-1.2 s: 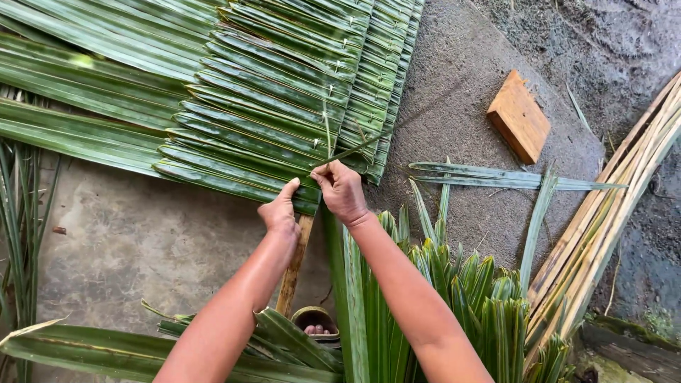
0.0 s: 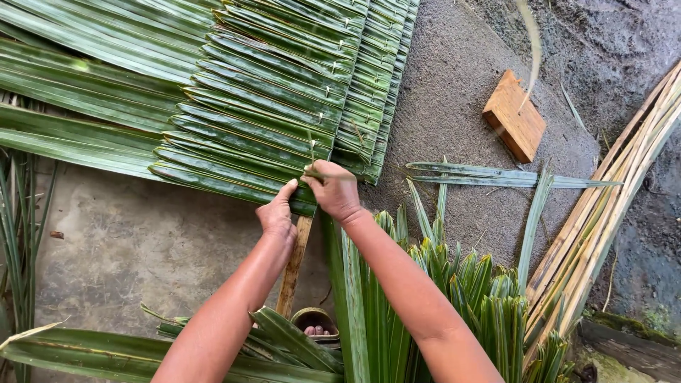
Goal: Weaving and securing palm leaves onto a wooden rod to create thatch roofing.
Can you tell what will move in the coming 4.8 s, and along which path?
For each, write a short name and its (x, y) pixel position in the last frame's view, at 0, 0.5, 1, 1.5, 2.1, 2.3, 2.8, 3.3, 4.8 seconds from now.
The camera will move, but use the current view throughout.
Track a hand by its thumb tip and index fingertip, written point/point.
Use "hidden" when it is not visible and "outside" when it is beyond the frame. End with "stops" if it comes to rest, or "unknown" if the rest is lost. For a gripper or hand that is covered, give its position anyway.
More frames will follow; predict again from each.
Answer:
long thin binding strip: (313, 149) (361, 98) (229, 62) (190, 91) (283, 59) (258, 47) (266, 54) (245, 49) (253, 57)
left hand: (299, 176)/(282, 185) (303, 169)/(275, 187) (306, 167)/(272, 181) (302, 168)/(269, 184) (302, 169)/(267, 185) (300, 171)/(269, 186) (300, 175)/(276, 184) (301, 175)/(277, 183) (297, 180)/(275, 176)
right hand: (304, 178)/(310, 178) (336, 185)/(332, 180) (301, 198)/(305, 188) (296, 202)/(301, 194) (316, 201)/(311, 201) (317, 191)/(318, 198) (307, 191)/(312, 197) (307, 191)/(310, 197) (302, 190)/(305, 195)

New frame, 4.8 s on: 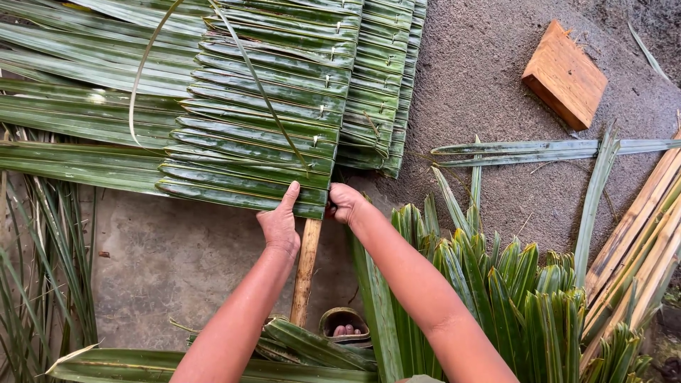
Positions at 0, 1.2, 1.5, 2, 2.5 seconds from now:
left hand: (300, 183)/(279, 181) (300, 183)/(281, 183) (305, 181)/(292, 188) (317, 178)/(307, 191) (323, 180)/(320, 200)
right hand: (316, 188)/(319, 194) (319, 186)/(321, 190) (331, 199)/(333, 194) (297, 243)/(293, 240) unknown

